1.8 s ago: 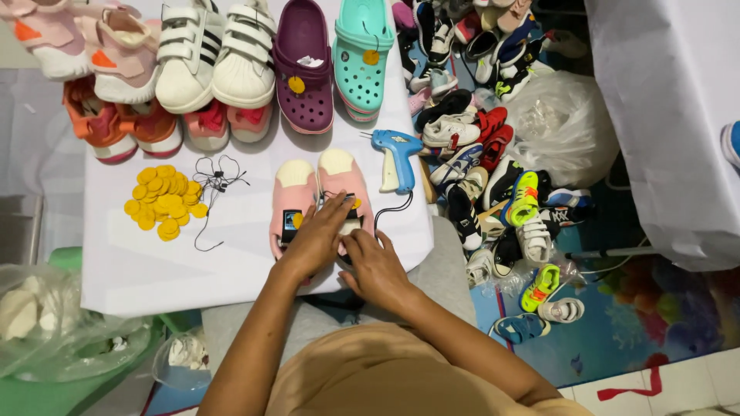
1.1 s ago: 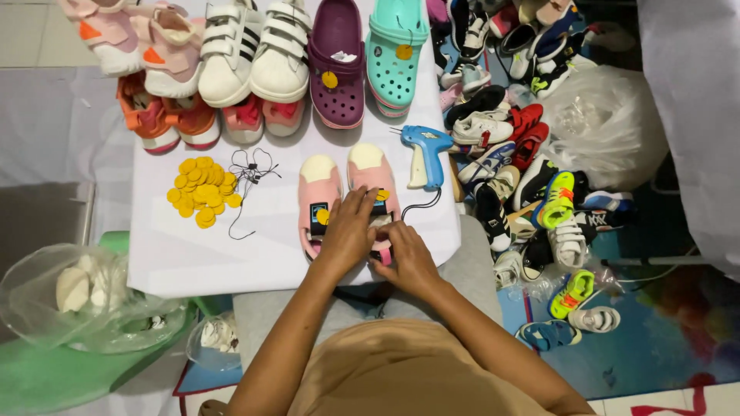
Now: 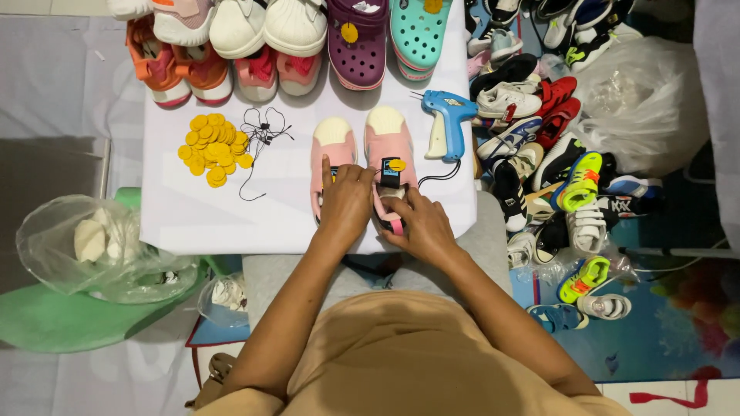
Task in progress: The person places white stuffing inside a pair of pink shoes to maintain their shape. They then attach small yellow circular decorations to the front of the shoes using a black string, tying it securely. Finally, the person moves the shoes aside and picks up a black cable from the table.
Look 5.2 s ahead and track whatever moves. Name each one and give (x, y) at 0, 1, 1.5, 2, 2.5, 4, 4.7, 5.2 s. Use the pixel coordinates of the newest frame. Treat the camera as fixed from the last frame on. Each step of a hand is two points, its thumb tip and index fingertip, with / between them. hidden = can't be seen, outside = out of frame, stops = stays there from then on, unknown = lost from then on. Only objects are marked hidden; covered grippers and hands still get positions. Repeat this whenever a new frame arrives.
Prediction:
yellow round tag with black string: (397, 165) (397, 165) (397, 165) (397, 165) (397, 165) (386, 174) (377, 176) (379, 175)
left hand: (370, 187)/(372, 172) (369, 187)/(371, 177) (372, 191)/(373, 173) (374, 192)/(374, 173) (373, 193)/(375, 172) (353, 185)/(355, 179) (348, 183)/(358, 182) (370, 172)/(369, 170)

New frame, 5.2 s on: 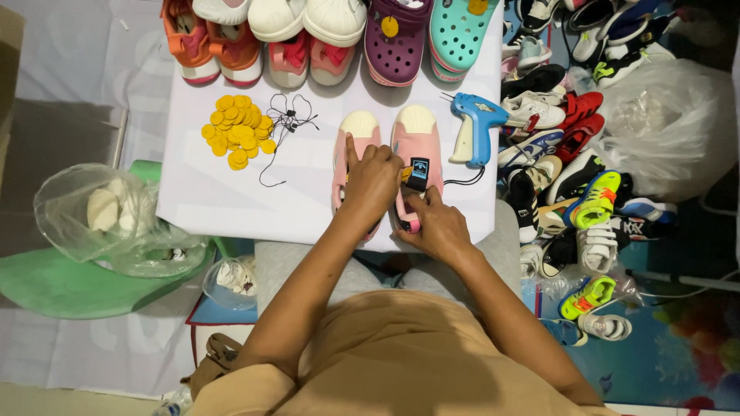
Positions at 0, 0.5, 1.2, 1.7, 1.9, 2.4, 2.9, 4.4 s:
yellow round tag with black string: (406, 174) (410, 176) (412, 178) (435, 174) (440, 172) (448, 167) (441, 168) (430, 171)
left hand: (398, 170)/(398, 168) (385, 172)/(381, 176) (383, 185)/(382, 183) (388, 187)/(391, 182) (398, 185)/(395, 191) (403, 174)/(403, 178) (388, 172)/(392, 156) (408, 170)/(410, 165)
right hand: (402, 235)/(408, 205) (413, 246)/(410, 203) (412, 183)/(416, 164) (435, 180)/(435, 171) (449, 178)/(443, 168) (459, 163)/(457, 153) (448, 164)/(441, 154) (432, 164)/(430, 155)

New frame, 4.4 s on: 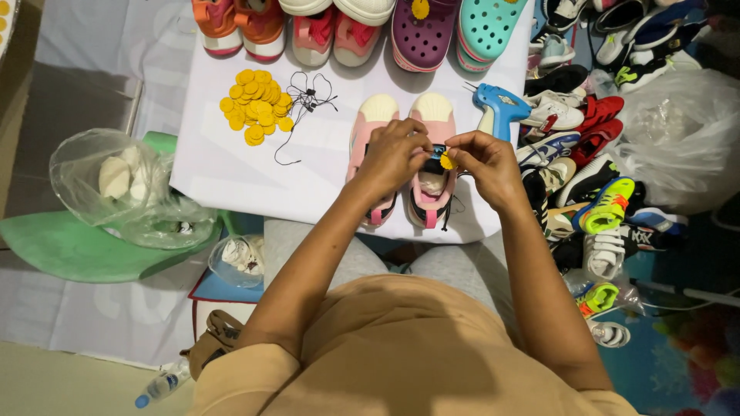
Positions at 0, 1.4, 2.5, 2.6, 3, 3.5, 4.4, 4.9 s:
yellow round tag with black string: (447, 162) (446, 162) (445, 163) (447, 162) (442, 165) (441, 162) (432, 161) (430, 174)
left hand: (425, 159)/(428, 154) (401, 162)/(397, 160) (400, 159)/(398, 155) (400, 162)/(401, 159) (432, 168)/(434, 166) (428, 167)/(432, 165) (420, 161)/(424, 160) (419, 161)/(423, 157)
right hand: (451, 154)/(449, 145) (452, 154)/(452, 143) (451, 161)/(450, 158) (454, 161)/(453, 156) (449, 164)/(448, 158) (455, 160)/(456, 153) (433, 169)/(437, 149) (435, 166)/(438, 145)

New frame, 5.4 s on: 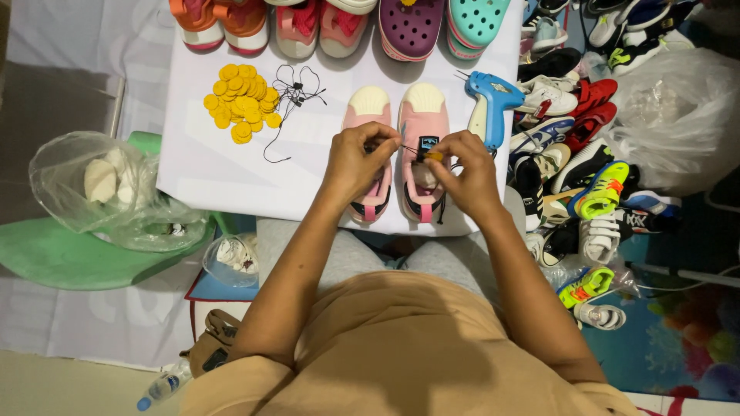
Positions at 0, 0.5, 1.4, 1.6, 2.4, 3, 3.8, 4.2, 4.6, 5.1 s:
yellow round tag with black string: (435, 155) (435, 144) (439, 138) (434, 142) (432, 144) (422, 157) stops
left hand: (397, 147)/(400, 140) (388, 161)/(392, 154) (389, 154)/(388, 150) (389, 183)/(390, 178) (405, 202)/(403, 193) (377, 220)/(368, 186) (383, 219)/(368, 198) stops
right hand: (428, 161)/(432, 154) (447, 147)/(441, 148) (450, 139)/(442, 141) (445, 145)/(439, 145) (448, 151)/(452, 144) (405, 214)/(416, 194) (395, 220)/(401, 205) stops

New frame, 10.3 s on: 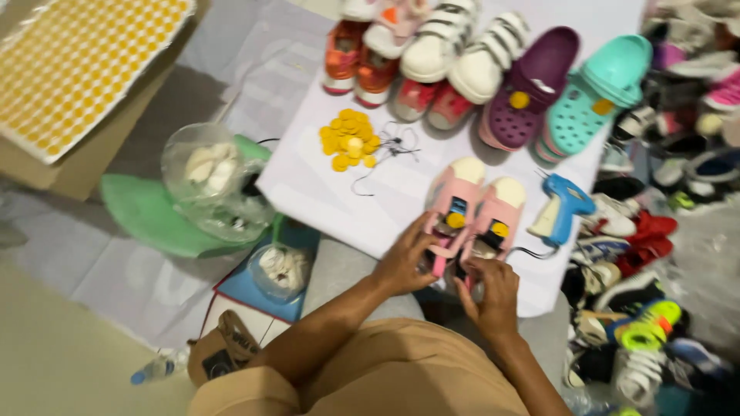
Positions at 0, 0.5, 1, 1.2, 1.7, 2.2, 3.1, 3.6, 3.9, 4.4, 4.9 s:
yellow round tag with black string: (456, 221) (456, 221) (456, 221) (456, 221) (450, 234) hidden hidden hidden hidden (464, 219) (462, 215)
left hand: (440, 274)/(439, 243) (441, 278)/(439, 245) (423, 254)/(433, 232) (423, 244)/(430, 227) (428, 234)/(428, 206) (432, 232)/(432, 217) (431, 230)/(427, 226) (431, 232)/(430, 222) (431, 231)/(427, 226) (432, 237)/(428, 230) (426, 228)/(424, 224)
right hand: (456, 280)/(467, 261) (453, 281)/(463, 248) (448, 274)/(460, 251) (453, 268)/(464, 251) (438, 268)/(449, 251) (439, 267)/(450, 252) (454, 282)/(455, 250) (447, 245)/(453, 245) (459, 235)/(457, 242) (471, 218)/(470, 216) (478, 217)/(471, 203)

